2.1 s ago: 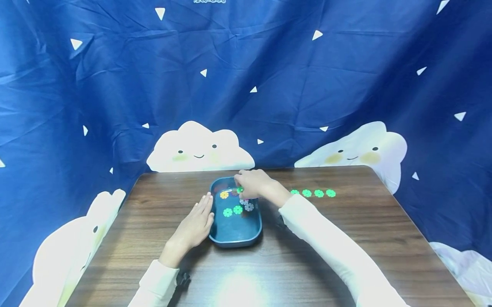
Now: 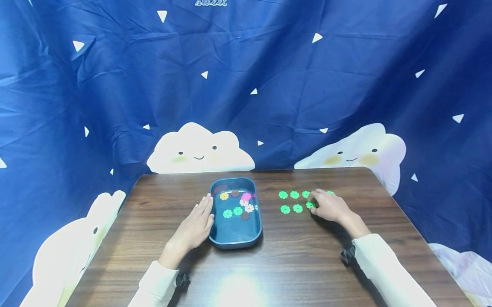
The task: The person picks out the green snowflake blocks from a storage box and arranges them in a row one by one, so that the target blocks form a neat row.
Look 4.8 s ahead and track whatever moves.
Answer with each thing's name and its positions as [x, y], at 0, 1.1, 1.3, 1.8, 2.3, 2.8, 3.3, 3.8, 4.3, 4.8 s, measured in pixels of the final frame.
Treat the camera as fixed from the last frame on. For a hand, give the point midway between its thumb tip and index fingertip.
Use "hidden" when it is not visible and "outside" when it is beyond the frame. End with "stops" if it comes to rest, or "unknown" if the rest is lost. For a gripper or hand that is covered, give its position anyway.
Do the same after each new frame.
right hand: [315, 205] [313, 201] [305, 197] [265, 191] [241, 194] [232, 199] [240, 206] stops

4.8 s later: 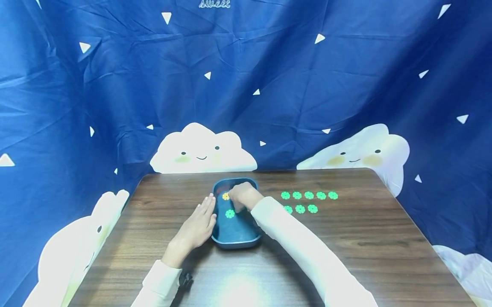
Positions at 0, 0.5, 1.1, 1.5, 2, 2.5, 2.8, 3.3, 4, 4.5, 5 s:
green snowflake block: hidden hidden [237, 196] [251, 191] [274, 188] [297, 189] [315, 194] [326, 205] [326, 208] hidden hidden
right hand: [243, 205] [237, 199] [241, 196] [254, 193] [277, 189] [301, 190] [317, 194] [330, 205] [330, 209] [306, 195] [259, 188]

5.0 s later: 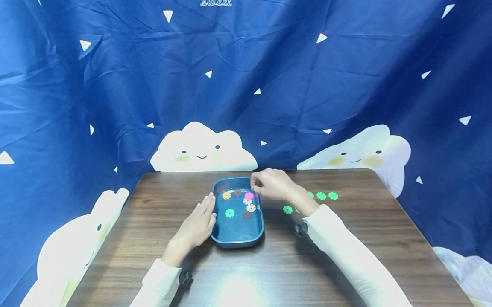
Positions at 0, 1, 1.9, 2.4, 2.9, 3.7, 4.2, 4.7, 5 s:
green snowflake block: [229, 213] [229, 213] [229, 213] [230, 213] [231, 213] [234, 210] [238, 201] [256, 192] [269, 189]
right hand: [259, 188] [232, 207] [234, 212] [233, 209] [233, 209] [235, 207] [242, 198] [262, 190] [276, 187]

